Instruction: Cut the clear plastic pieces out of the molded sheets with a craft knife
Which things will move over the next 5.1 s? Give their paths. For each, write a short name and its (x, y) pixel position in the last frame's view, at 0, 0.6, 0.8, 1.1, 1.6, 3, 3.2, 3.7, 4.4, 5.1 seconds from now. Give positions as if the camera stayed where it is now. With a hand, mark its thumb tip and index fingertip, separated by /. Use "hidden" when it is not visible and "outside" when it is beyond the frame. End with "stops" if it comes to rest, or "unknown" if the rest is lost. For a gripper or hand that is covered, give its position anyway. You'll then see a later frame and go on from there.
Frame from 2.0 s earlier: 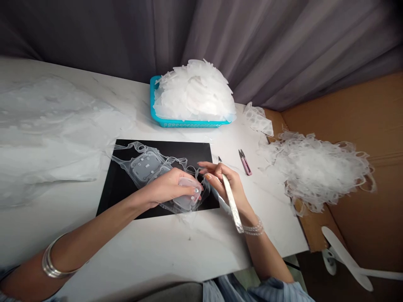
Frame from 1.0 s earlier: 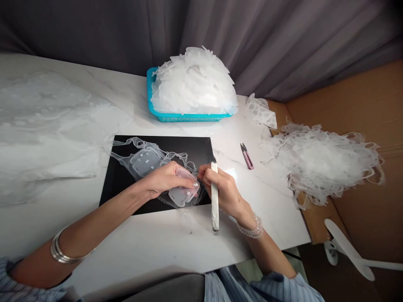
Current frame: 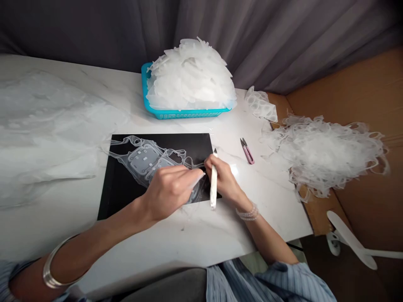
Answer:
white craft knife: (214, 180) (266, 210) (267, 207) (267, 201) (267, 199) (349, 164) (296, 188) (216, 194) (236, 167) (223, 117)
clear molded plastic sheet: (157, 164) (170, 178) (170, 178) (170, 178) (170, 178) (170, 178) (170, 178) (159, 183) (142, 176) (130, 150)
clear plastic piece: (193, 181) (196, 186) (196, 189) (195, 191) (198, 194) hidden hidden hidden hidden hidden
left hand: (196, 176)/(197, 183) (202, 184)/(217, 168) (204, 186)/(221, 172) (207, 185)/(211, 182) (208, 181)/(208, 184) unknown
right hand: (208, 169)/(216, 173) (218, 185)/(252, 201) (220, 184)/(252, 198) (219, 182)/(247, 190) (218, 181)/(244, 186) (368, 154)/(363, 156) (295, 170)/(295, 179) (206, 179)/(214, 182) (202, 160)/(208, 162) (188, 129)/(208, 126)

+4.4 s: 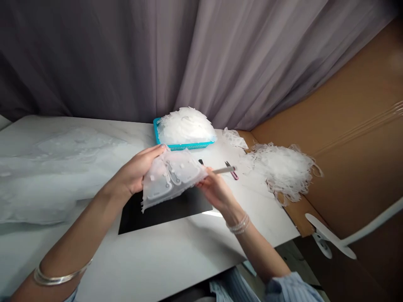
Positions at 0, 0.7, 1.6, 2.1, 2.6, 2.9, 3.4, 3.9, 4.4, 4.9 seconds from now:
white craft knife: (220, 170) (209, 145) (216, 173) (205, 174) (201, 177) (204, 185) (195, 198) (190, 201) (245, 169) (228, 170)
clear molded plastic sheet: (171, 174) (160, 165) (169, 185) (164, 180) (164, 181) (164, 181) (164, 180) (166, 180) (165, 183) (166, 188)
clear plastic piece: hidden hidden (190, 174) (189, 171) (189, 171) (189, 171) (189, 171) (191, 172) (217, 169) (190, 183)
left hand: (168, 148)/(171, 152) (154, 142)/(159, 148) (182, 188)/(184, 186) (185, 192)/(187, 180) (185, 192)/(187, 181) (185, 192)/(186, 182) (184, 193)/(186, 182) (182, 193)/(184, 182) (186, 191)/(188, 184) (199, 178)/(201, 182)
right hand: (201, 167)/(204, 171) (190, 153)/(201, 151) (203, 166)/(197, 167) (191, 174)/(189, 179) (188, 177)/(185, 179) (190, 181)/(187, 184) (188, 186)/(180, 181) (186, 186)/(177, 178) (235, 161)/(233, 160) (213, 161)/(214, 170)

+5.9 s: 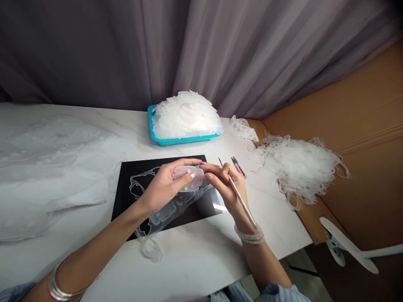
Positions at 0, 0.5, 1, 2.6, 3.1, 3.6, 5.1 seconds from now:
white craft knife: (238, 195) (248, 197) (214, 213) hidden (215, 192) (202, 199) (191, 216)
clear molded plastic sheet: (165, 203) (165, 203) (165, 203) (165, 203) (162, 188) stops
left hand: (198, 172)/(202, 162) (201, 176)/(204, 159) (185, 163)/(193, 159) (172, 161)/(180, 163) (167, 214)/(176, 200) (172, 218)/(174, 202) (171, 217)/(172, 204)
right hand: (209, 173)/(226, 182) (211, 175)/(231, 183) (201, 190)/(211, 205) (209, 80)/(213, 92) (194, 186)/(188, 186) (179, 197)/(177, 195) (175, 205)/(168, 205)

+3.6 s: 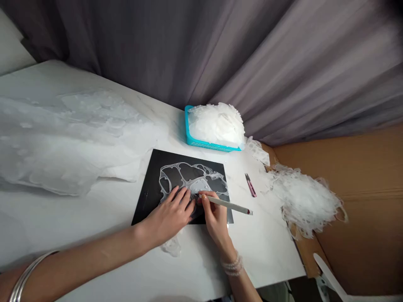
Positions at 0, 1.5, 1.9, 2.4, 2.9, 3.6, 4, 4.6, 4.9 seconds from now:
white craft knife: (225, 204) (214, 216) (204, 232) (195, 233) (276, 198) (248, 202) (238, 222) (279, 232) (294, 243)
clear molded plastic sheet: (189, 185) (189, 184) (189, 184) (191, 184) (191, 189) (204, 191) (204, 191) (211, 205) (211, 205)
clear plastic piece: (199, 187) (199, 187) (199, 187) (201, 189) (234, 189) (208, 201) (210, 195) (215, 188) (217, 190)
left hand: (190, 214)/(194, 199) (189, 213)/(191, 201) (188, 213)/(191, 197) (187, 214)/(191, 196) (185, 214)/(191, 198) (222, 200)/(217, 204) (221, 198)/(212, 206) (229, 182)/(230, 177) (233, 186)/(240, 182)
right hand: (204, 196)/(199, 194) (199, 202)/(192, 200) (197, 209)/(188, 198) (196, 209)/(189, 192) (250, 187)/(246, 186) (240, 190)/(238, 199) (224, 192)/(234, 204) (243, 192)/(256, 206) (243, 192)/(260, 208)

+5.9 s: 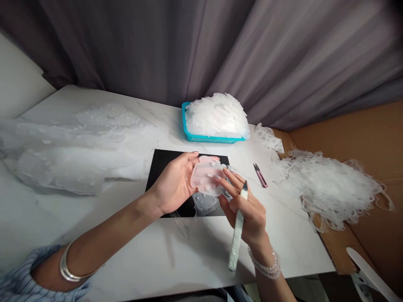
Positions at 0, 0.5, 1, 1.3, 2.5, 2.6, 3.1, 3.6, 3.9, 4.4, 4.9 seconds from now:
white craft knife: (239, 225) (293, 148) (267, 107) (248, 178) (234, 183) (234, 177) (251, 146) (213, 160) (231, 156) (235, 179) (232, 185)
clear molded plastic sheet: (207, 200) (207, 200) (207, 200) (202, 194) (205, 187) (206, 185) (218, 170) (199, 185) (198, 181) (189, 172) (189, 170)
clear plastic piece: (208, 177) (274, 116) (257, 111) hidden hidden hidden hidden hidden hidden hidden hidden
clear plastic piece: (206, 203) (206, 203) (206, 203) (206, 198) (211, 183) (213, 183) (214, 154) (210, 177) (210, 174) (208, 171) (208, 171)
left hand: (200, 151)/(220, 157) (188, 146)/(191, 145) (194, 153)/(198, 148) (207, 164)/(208, 157) (198, 171)/(192, 174) (201, 166)/(197, 172) (192, 138)/(194, 141) (206, 198)/(194, 184) (217, 239)/(212, 213) (214, 201)/(209, 183) (214, 202)/(212, 183)
right hand: (225, 195)/(230, 215) (287, 114)/(296, 135) (256, 100)/(259, 106) (238, 173)/(249, 177) (230, 181)/(237, 183) (232, 176)/(240, 179) (221, 146)/(240, 151) (215, 167)/(220, 163) (231, 153)/(235, 157) (215, 177)/(209, 175) (213, 183)/(208, 183)

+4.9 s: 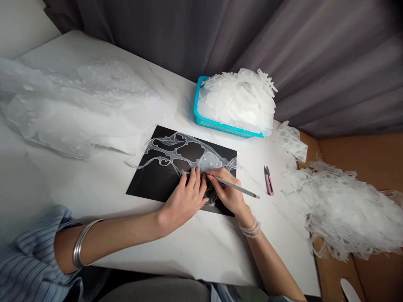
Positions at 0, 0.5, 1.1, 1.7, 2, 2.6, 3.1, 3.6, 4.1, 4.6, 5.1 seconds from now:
white craft knife: (233, 185) (228, 204) (223, 202) (268, 173) (302, 179) (254, 188) (234, 182) (253, 188) (260, 199) (275, 193) (326, 226)
clear molded plastic sheet: (188, 158) (186, 159) (186, 158) (187, 160) (191, 166) (196, 166) (195, 166) (200, 168) (207, 166) (212, 161) (212, 161)
clear plastic piece: (210, 163) (210, 163) (210, 163) (228, 159) (259, 163) (215, 180) (217, 173) (218, 172) (223, 179) (246, 193) (261, 189)
left hand: (208, 197)/(210, 177) (206, 197)/(211, 178) (206, 197)/(205, 176) (203, 194)/(205, 172) (208, 193)/(204, 172) (227, 178)/(226, 181) (220, 173)/(209, 183) (227, 173)/(222, 179) (231, 180)/(225, 187) (251, 202)/(258, 199) (252, 187)/(258, 167)
right hand: (211, 178)/(206, 176) (211, 185)/(203, 179) (208, 184)/(199, 175) (244, 160)/(238, 156) (285, 163)/(284, 162) (237, 163)/(247, 174) (226, 163)/(238, 172) (230, 165)/(246, 173) (235, 176)/(253, 187) (253, 168)/(269, 182) (263, 196)/(306, 228)

